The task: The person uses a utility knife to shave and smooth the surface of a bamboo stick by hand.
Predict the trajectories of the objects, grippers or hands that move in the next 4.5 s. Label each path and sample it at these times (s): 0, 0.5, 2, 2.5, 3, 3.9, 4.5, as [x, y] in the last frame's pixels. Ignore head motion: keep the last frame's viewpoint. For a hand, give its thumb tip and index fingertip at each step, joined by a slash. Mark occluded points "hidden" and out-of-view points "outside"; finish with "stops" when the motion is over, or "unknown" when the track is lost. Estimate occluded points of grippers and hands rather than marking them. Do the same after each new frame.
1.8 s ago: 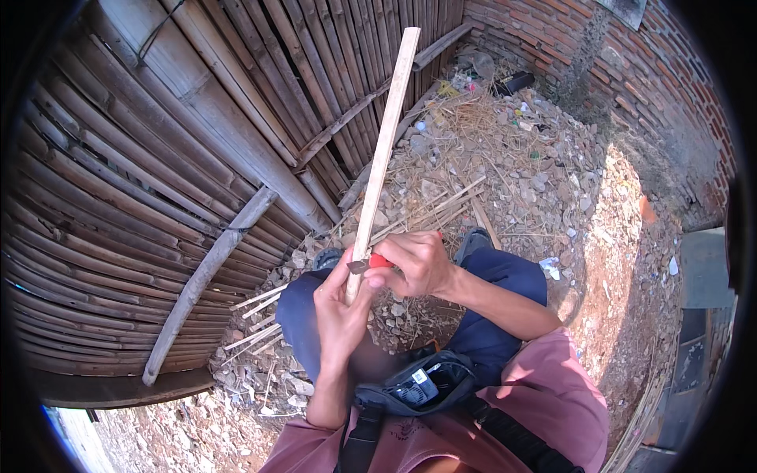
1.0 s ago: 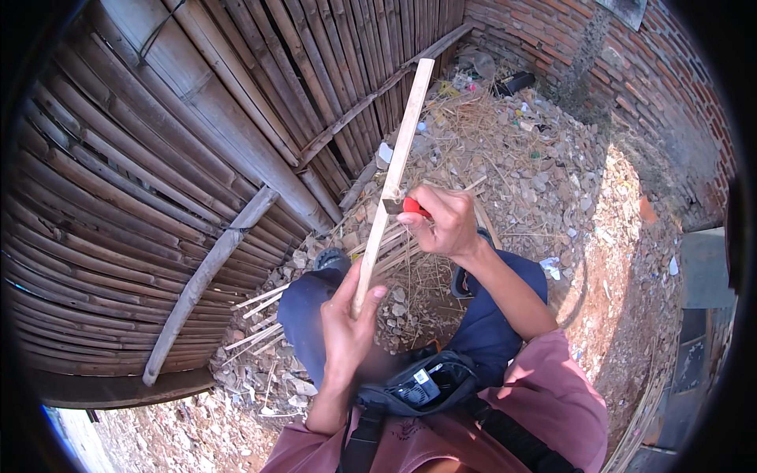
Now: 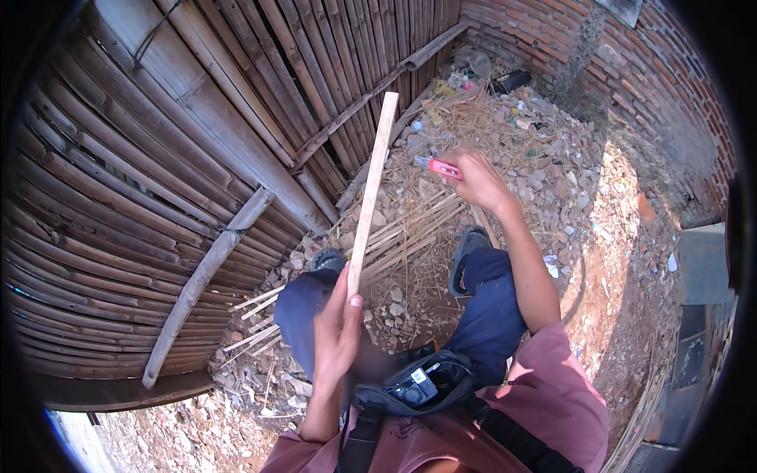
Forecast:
pale flat bamboo stick: [364, 222] [367, 223] [367, 180] [364, 182] [363, 185] [376, 209] [367, 196]
red utility knife: [445, 169] [469, 154] [378, 267] [375, 271] [374, 272] [425, 175] [397, 234]
left hand: [357, 298]/[344, 267] [362, 277]/[349, 247] [385, 284]/[355, 245] [384, 285]/[346, 239] [383, 283]/[351, 244] [384, 289]/[363, 264] [372, 280]/[367, 260]
right hand: [449, 179]/[441, 161] [456, 166]/[456, 148] [363, 287]/[383, 263] [363, 287]/[381, 264] [360, 291]/[385, 266] [402, 191]/[421, 187] [380, 250]/[395, 230]

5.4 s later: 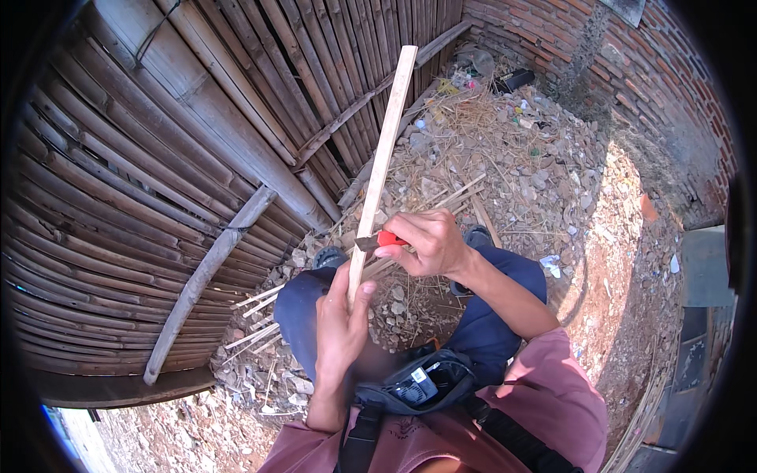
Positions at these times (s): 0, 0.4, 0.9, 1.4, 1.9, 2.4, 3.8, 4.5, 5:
pale flat bamboo stick: [373, 199] [372, 204] [396, 252] [384, 229] [385, 242] [384, 226] [376, 225] [398, 218] [368, 209]
red utility knife: [390, 239] [389, 239] [460, 126] [448, 160] [434, 189] [448, 174] [414, 200] [438, 180] [391, 236]
left hand: [371, 281]/[362, 257] [369, 286]/[363, 264] [384, 319]/[382, 302] [368, 299]/[369, 294] [377, 288]/[382, 296] [385, 251]/[383, 256] [382, 249]/[385, 229] [396, 276]/[402, 271] [388, 253]/[386, 246]
right hand: [374, 254]/[393, 237] [373, 254]/[393, 236] [448, 131]/[453, 141] [444, 145]/[427, 154] [408, 192]/[394, 172] [426, 160]/[413, 150] [391, 206]/[396, 197] [414, 179]/[403, 174] [383, 248]/[386, 231]

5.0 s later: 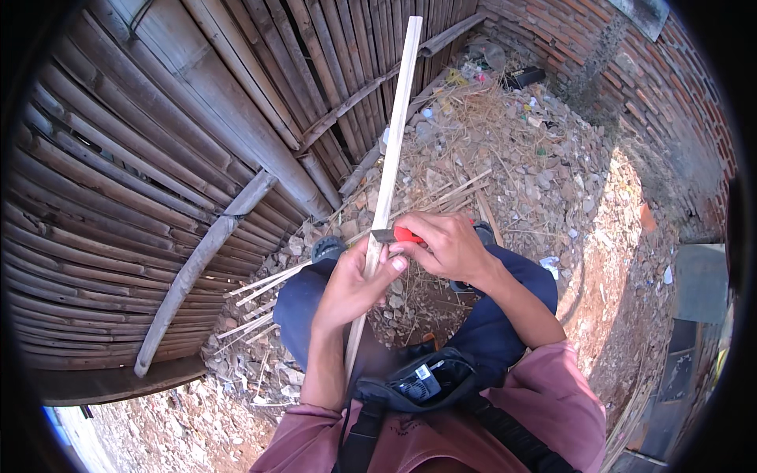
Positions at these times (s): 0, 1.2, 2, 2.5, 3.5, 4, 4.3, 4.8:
pale flat bamboo stick: [383, 205] [387, 199] [382, 195] [393, 209] [396, 242] [402, 270] [377, 259] [387, 210]
red utility knife: [407, 235] [406, 232] [405, 223] [437, 177] [457, 146] [476, 113] [482, 144] [450, 171]
left hand: [403, 254]/[400, 245] [396, 241]/[393, 250] [390, 237]/[383, 250] [397, 248]/[387, 257] [400, 285]/[386, 297] [385, 324]/[376, 330] [372, 313]/[367, 322] [393, 248]/[377, 256]
right hand: [397, 248]/[401, 230] [397, 244]/[400, 230] [393, 230]/[400, 220] [418, 183]/[430, 176] [436, 151]/[443, 150] [460, 107]/[460, 117] [470, 139]/[483, 148] [434, 176]/[438, 164]

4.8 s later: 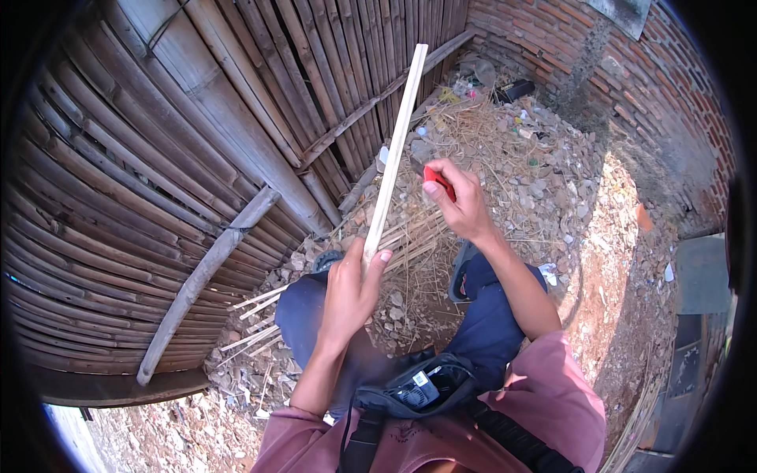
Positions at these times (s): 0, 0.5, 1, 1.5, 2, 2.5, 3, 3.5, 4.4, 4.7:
pale flat bamboo stick: [380, 216] [371, 209] [369, 209] [368, 208] [367, 207] [368, 209] [368, 210] [368, 210] [396, 243] [382, 223]
red utility knife: [436, 179] [391, 241] [390, 242] [389, 242] [388, 239] [406, 220] [387, 251] [386, 247] [450, 151] [426, 194]
left hand: [386, 250]/[373, 260] [379, 253]/[375, 255] [379, 251]/[371, 255] [376, 248]/[368, 255] [373, 247]/[367, 254] [376, 261]/[368, 272] [382, 262]/[376, 254] [378, 259]/[372, 259] [391, 298]/[381, 308] [372, 281]/[368, 292]
right hand: [422, 184]/[426, 174] [382, 253]/[390, 237] [381, 251]/[390, 240] [381, 248]/[388, 239] [381, 242]/[390, 233] [392, 227]/[405, 218] [380, 261]/[389, 248] [375, 259]/[389, 246] [436, 155]/[443, 159] [410, 200]/[417, 191]

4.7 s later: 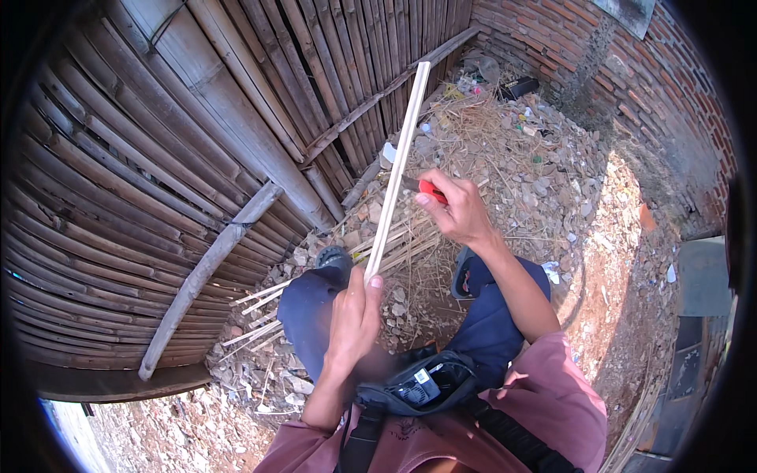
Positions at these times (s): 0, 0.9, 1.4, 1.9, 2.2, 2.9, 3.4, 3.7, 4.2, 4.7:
pale flat bamboo stick: [386, 219] [372, 205] [410, 244] [377, 210] [371, 202] [369, 202] [372, 205] [372, 207] [392, 231] [374, 203]
red utility knife: [431, 190] [394, 238] [469, 134] [405, 230] [393, 253] [391, 251] [400, 232] [401, 225] [459, 154] [400, 243]
left hand: [375, 276]/[371, 287] [375, 266]/[365, 273] [394, 307]/[380, 316] [379, 280]/[367, 289] [376, 272]/[365, 278] [374, 268]/[366, 278] [376, 270]/[367, 282] [374, 275]/[363, 287] [388, 301]/[372, 309] [379, 280]/[365, 289]
right hand: [415, 196]/[422, 187] [381, 248]/[396, 238] [459, 136]/[458, 147] [392, 241]/[403, 225] [378, 269]/[389, 248] [375, 265]/[391, 248] [381, 241]/[402, 235] [381, 236]/[404, 229] [442, 157]/[450, 167] [383, 256]/[402, 242]

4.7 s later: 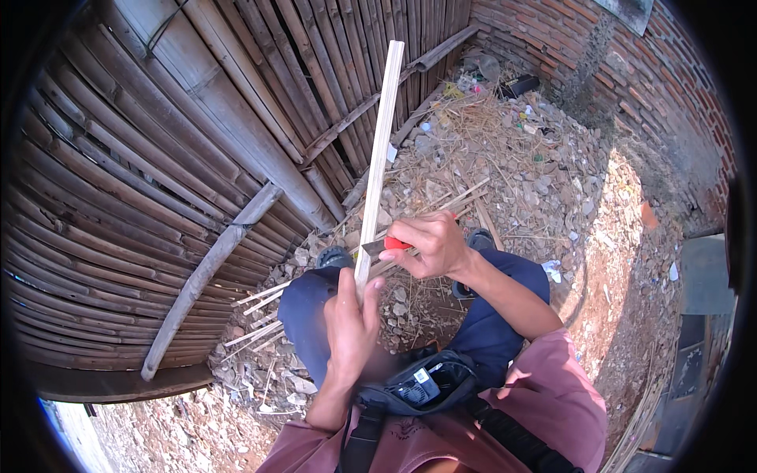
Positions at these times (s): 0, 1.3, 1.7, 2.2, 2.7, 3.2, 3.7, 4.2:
pale flat bamboo stick: [371, 203] [370, 202] [380, 217] [378, 211] [377, 214] [406, 255] [381, 221] [382, 233]
red utility knife: [397, 242] [401, 229] [414, 211] [401, 230] [403, 220] [473, 137] [398, 239] [425, 195]
left hand: [377, 280]/[363, 288] [374, 279]/[360, 289] [382, 291]/[366, 298] [380, 289]/[364, 296] [379, 295]/[361, 303] [390, 322]/[375, 329] [373, 298]/[369, 309] [376, 308]/[367, 317]
right hand: [380, 256]/[400, 242] [379, 240]/[402, 231] [396, 217]/[414, 214] [381, 242]/[405, 233] [383, 230]/[407, 224] [465, 131]/[458, 145] [381, 252]/[397, 238] [406, 202]/[419, 199]

